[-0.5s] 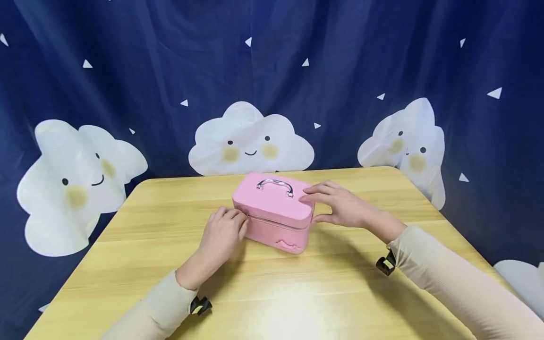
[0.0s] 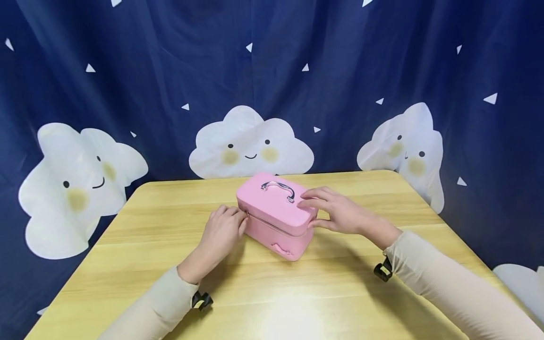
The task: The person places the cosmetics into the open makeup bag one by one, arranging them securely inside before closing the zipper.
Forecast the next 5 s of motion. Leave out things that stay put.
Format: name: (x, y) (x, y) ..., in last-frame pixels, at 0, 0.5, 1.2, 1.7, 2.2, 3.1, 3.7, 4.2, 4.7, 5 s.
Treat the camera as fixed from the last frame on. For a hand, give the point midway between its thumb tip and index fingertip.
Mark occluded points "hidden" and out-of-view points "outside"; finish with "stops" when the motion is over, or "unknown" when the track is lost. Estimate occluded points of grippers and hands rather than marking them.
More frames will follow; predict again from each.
left hand: (244, 218) (247, 221) (251, 224) (251, 230) (258, 238) (252, 239) (242, 234) (239, 228) stops
right hand: (303, 218) (298, 218) (285, 219) (276, 215) (273, 215) (291, 213) (290, 219) (284, 222) (276, 218) (270, 215)

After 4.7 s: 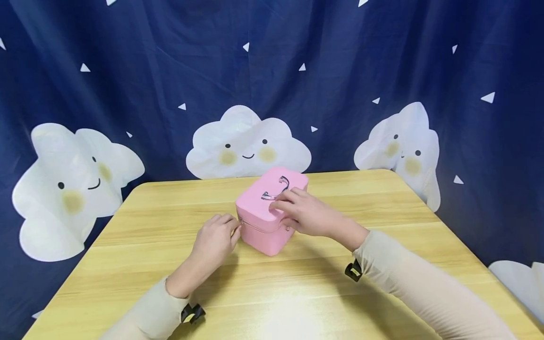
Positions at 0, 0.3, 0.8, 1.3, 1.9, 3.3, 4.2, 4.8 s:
left hand: (237, 227) (238, 228) (246, 231) (247, 231) (246, 230) (259, 214) (282, 223) (282, 226)
right hand: (274, 217) (268, 215) (264, 211) (294, 194) (292, 196) (293, 200) (296, 222) (297, 220)

